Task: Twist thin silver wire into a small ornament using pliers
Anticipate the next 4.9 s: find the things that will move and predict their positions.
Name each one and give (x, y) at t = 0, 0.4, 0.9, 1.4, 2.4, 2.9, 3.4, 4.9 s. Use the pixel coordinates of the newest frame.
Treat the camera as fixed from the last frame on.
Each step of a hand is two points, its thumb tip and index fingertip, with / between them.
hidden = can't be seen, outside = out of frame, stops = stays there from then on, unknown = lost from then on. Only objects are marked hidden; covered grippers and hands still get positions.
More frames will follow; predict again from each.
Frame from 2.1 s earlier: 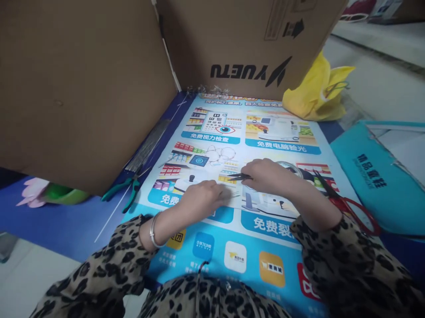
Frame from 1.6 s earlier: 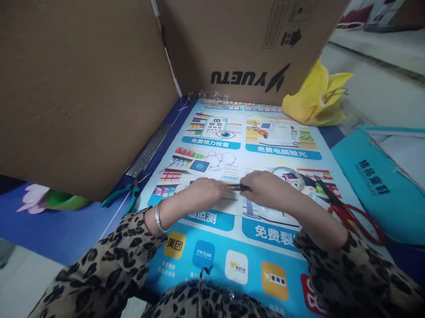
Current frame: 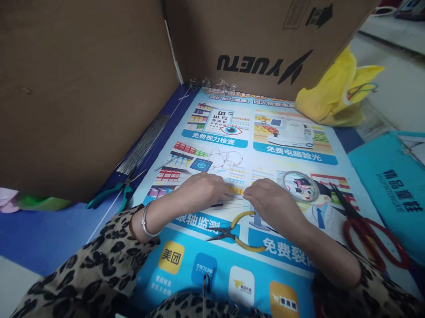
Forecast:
thin silver wire piece: (238, 193) (235, 183) (237, 176) (239, 177) (238, 177) (238, 177) (240, 183) (239, 189)
left hand: (225, 196)/(222, 198) (224, 187)/(221, 189) (230, 181)/(228, 183) (233, 183)/(231, 185) (238, 178)/(234, 175) (239, 176)/(235, 176) (239, 176)/(238, 179) (229, 192)/(229, 196)
right hand: (247, 194)/(246, 199) (249, 191)/(245, 195) (246, 181)/(242, 184) (249, 181)/(245, 186) (239, 178)/(241, 176) (239, 177)/(241, 176) (239, 183)/(243, 180) (251, 198)/(249, 201)

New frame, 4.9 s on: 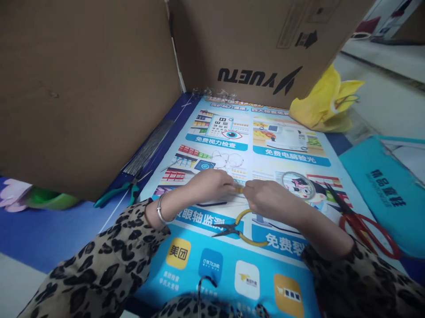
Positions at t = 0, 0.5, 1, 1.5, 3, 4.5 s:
thin silver wire piece: (241, 187) (242, 185) (241, 182) (237, 178) (235, 162) (244, 168)
left hand: (232, 189)/(232, 194) (232, 190)/(233, 191) (233, 186)/(231, 188) (229, 177)/(233, 180) (230, 164)/(232, 162) (237, 170)/(233, 172)
right hand: (252, 196)/(250, 199) (250, 191)/(251, 197) (251, 187)/(248, 192) (243, 181)/(239, 181) (247, 196)/(242, 202) (251, 171)/(251, 176)

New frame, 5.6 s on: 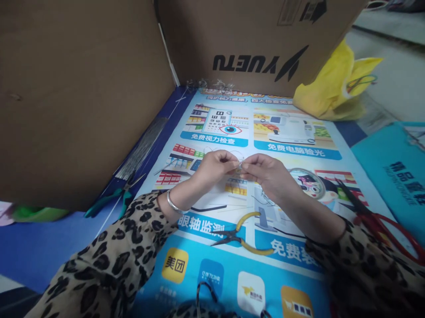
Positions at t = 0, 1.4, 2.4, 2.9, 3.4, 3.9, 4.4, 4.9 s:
yellow-handled needle-nose pliers: (238, 235) (241, 242) (239, 247) (252, 233) (247, 237) (246, 240) (255, 221) (244, 233)
thin silver wire piece: (240, 166) (233, 172) (242, 161) (241, 159) (243, 163) (245, 165) (242, 159) (244, 163)
left hand: (240, 164)/(238, 164) (227, 177)/(226, 180) (238, 163)/(236, 167) (237, 164)/(238, 166) (240, 169)/(236, 167) (240, 168)/(237, 168) (237, 162)/(237, 164) (239, 165)/(235, 167)
right hand: (243, 165)/(246, 165) (250, 251)/(244, 234) (254, 253)/(244, 250) (254, 237)/(247, 236) (246, 245)/(243, 241) (245, 248)/(246, 246) (252, 229)/(250, 224) (248, 235)/(247, 232)

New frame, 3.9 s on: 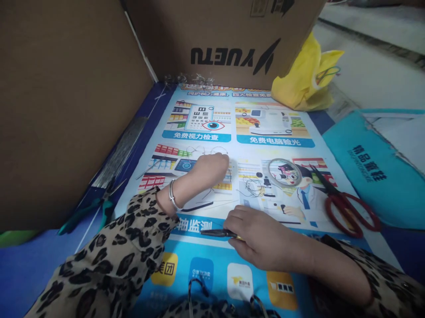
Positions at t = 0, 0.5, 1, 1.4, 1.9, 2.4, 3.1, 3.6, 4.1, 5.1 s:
yellow-handled needle-nose pliers: (231, 234) (239, 214) (231, 227) (229, 226) (226, 230) (226, 230) (248, 200) (247, 164) (263, 146) (246, 156)
thin silver wire piece: (228, 161) (225, 154) (227, 158) (226, 160) (226, 156) (231, 160) (235, 161) (236, 165) (238, 150) (236, 157)
left hand: (224, 164)/(222, 164) (220, 158)/(221, 160) (222, 161)/(219, 163) (219, 163)/(219, 165) (222, 159)/(220, 161) (223, 164)/(224, 165) (231, 166)/(231, 167) (232, 171)/(232, 173) (233, 143)/(234, 149) (236, 150)/(239, 152)
right hand: (231, 241)/(232, 239) (237, 222)/(235, 217) (235, 227)/(233, 225) (229, 235)/(231, 225) (225, 243)/(229, 225) (225, 240)/(229, 226) (240, 203)/(241, 203) (243, 167)/(244, 172) (250, 147)/(251, 151) (235, 159)/(237, 162)

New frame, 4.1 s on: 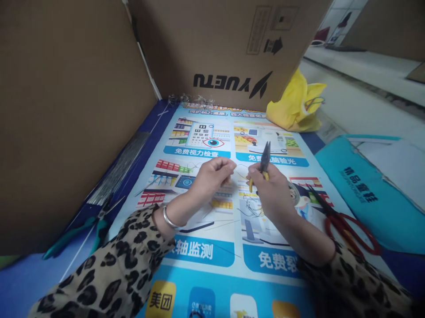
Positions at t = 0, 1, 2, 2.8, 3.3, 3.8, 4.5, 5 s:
yellow-handled needle-nose pliers: (264, 168) (247, 176) (249, 175) (247, 178) stops
thin silver wire piece: (239, 170) (237, 176) (222, 164) (225, 172) stops
left hand: (234, 163)/(235, 169) (238, 170)/(240, 171) (219, 151)/(225, 155) (225, 159)/(228, 164) (225, 160)/(228, 165) (224, 159)/(227, 164) (226, 162)/(229, 167) (226, 164)/(229, 168)
right hand: (251, 167)/(251, 170) (236, 178)/(238, 180) (244, 179)/(248, 171) (251, 178)/(245, 169) (249, 175)/(247, 170) (250, 175)/(248, 170) (251, 176)/(247, 170) (252, 177)/(244, 171)

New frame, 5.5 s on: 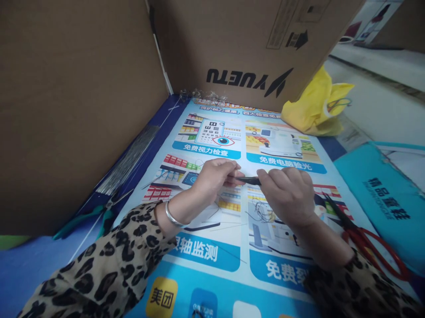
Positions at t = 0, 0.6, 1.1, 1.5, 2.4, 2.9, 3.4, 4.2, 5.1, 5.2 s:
yellow-handled needle-nose pliers: (258, 181) (260, 183) (259, 180) (260, 180) (250, 185) (253, 184) (257, 191) (256, 181) stops
left hand: (239, 163)/(242, 167) (242, 160)/(246, 164) (237, 159)/(242, 161) (239, 166)/(243, 169) (240, 172)/(243, 174) (240, 169)/(245, 171) (244, 176)/(252, 183) (235, 165)/(242, 165) (235, 169)/(232, 169) (234, 166)/(230, 166)
right hand: (265, 179)/(259, 174) (255, 183)/(257, 185) (254, 183)/(259, 181) (253, 183)/(256, 182) (257, 183)/(252, 177) (259, 182)/(258, 184) (252, 190)/(256, 192) (250, 182)/(253, 180) (246, 182)/(249, 185) (247, 181)/(250, 185)

